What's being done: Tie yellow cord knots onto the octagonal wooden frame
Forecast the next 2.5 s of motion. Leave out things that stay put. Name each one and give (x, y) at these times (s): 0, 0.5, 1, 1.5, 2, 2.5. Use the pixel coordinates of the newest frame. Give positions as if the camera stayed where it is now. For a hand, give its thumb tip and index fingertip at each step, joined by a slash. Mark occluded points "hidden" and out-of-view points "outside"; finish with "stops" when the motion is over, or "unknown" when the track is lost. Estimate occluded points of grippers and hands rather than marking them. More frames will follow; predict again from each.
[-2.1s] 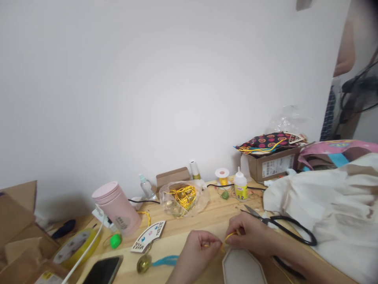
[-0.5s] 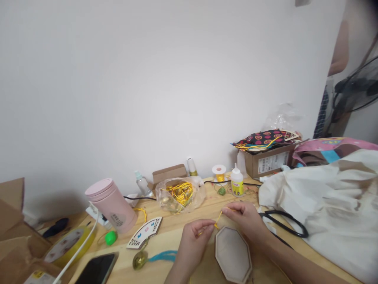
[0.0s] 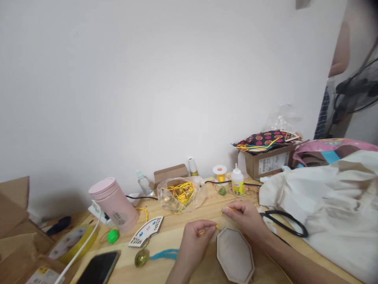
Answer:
octagonal wooden frame: (235, 256) (237, 257) (241, 261) (241, 261) (240, 261) (240, 258)
left hand: (216, 225)/(219, 225) (215, 227)/(218, 230) (219, 233)/(225, 232) (222, 231)/(225, 236) (221, 230)/(221, 235) (223, 228)/(228, 238)
right hand: (224, 208)/(226, 218) (225, 223)/(215, 214) (221, 221)/(224, 231) (221, 217)/(226, 229) (220, 217)/(229, 229) (222, 214)/(230, 226)

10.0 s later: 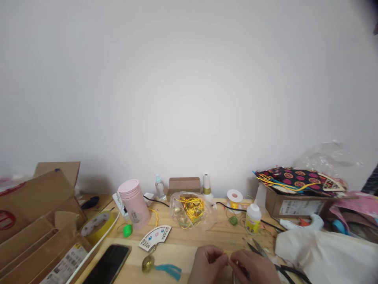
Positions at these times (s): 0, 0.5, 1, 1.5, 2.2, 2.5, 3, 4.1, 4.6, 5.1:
yellow cord: (229, 260) (228, 256) (229, 256) (228, 256) (228, 257) (228, 256) (228, 256) (224, 261) (222, 251) (226, 253)
octagonal wooden frame: (237, 280) (238, 282) (241, 282) (240, 283) outside outside outside outside outside outside
left hand: (228, 255)/(225, 259) (230, 255)/(228, 259) (227, 257)/(225, 256) (228, 254)/(225, 255) (228, 253)/(224, 254) (229, 254)/(221, 254) (229, 256)/(222, 246) (223, 257)/(220, 246) (221, 249)/(222, 246) (225, 253)/(226, 256)

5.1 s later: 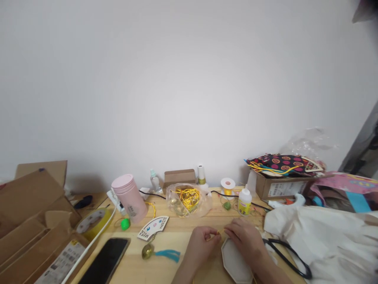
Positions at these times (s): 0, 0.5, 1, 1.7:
octagonal wooden frame: (236, 261) (237, 258) (235, 253) (235, 251)
left hand: (219, 234)/(220, 237) (218, 235)/(220, 236) (218, 230)/(220, 237) (219, 231)/(223, 229)
right hand: (227, 228)/(225, 232) (233, 221)/(231, 226) (234, 221)/(232, 224) (235, 218)/(234, 222)

